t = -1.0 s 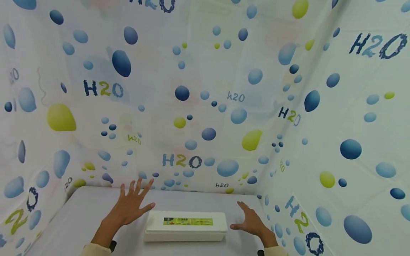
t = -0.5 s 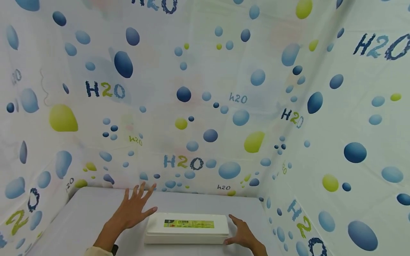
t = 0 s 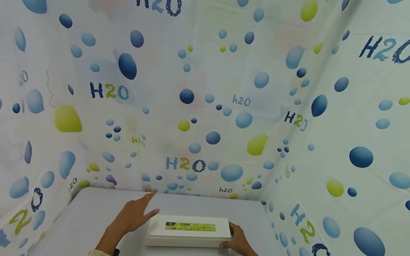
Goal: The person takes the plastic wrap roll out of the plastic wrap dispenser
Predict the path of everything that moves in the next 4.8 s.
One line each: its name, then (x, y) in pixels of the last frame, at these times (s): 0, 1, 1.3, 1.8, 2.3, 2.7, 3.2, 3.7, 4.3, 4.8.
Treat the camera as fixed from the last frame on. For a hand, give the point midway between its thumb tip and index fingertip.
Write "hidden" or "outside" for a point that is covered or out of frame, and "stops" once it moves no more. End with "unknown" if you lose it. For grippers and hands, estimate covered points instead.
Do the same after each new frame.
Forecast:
white dispenser lid with yellow-green label: (189, 226) (189, 226) (189, 226) (189, 226) (190, 227) (190, 227) (190, 226) (190, 223) (187, 218) (182, 214)
left hand: (153, 201) (156, 219) (158, 223) (159, 227) (159, 227) (159, 227) (159, 226) (158, 226) (155, 222) (150, 221)

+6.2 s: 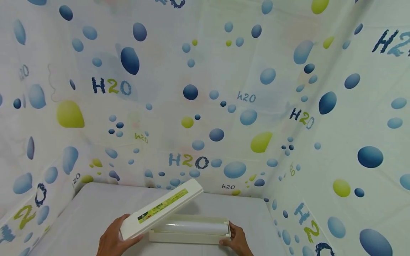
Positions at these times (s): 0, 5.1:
white dispenser lid with yellow-green label: (163, 207) (117, 229)
left hand: (132, 224) (95, 248)

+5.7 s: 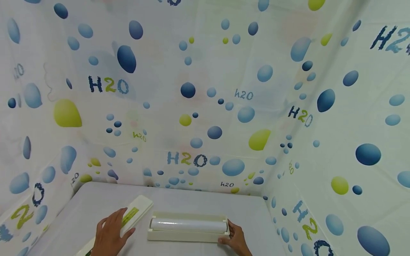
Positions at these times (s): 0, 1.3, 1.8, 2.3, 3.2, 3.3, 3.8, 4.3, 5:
left hand: (126, 220) (156, 216) (156, 218) (156, 221) (157, 221) (157, 221) (158, 217) (159, 213) (157, 211)

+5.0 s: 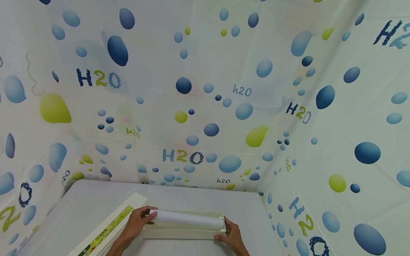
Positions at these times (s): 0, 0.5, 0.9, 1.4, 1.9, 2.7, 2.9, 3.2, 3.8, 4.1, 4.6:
plastic wrap roll: (186, 219) (186, 215) (186, 200) (187, 192) (186, 191) (187, 194) (188, 194) (187, 197) (188, 200) (188, 201) hidden
left hand: (152, 210) (151, 205) (151, 194) (153, 188) (154, 187) (156, 187) (156, 187) (157, 188) (158, 192) (157, 195) unknown

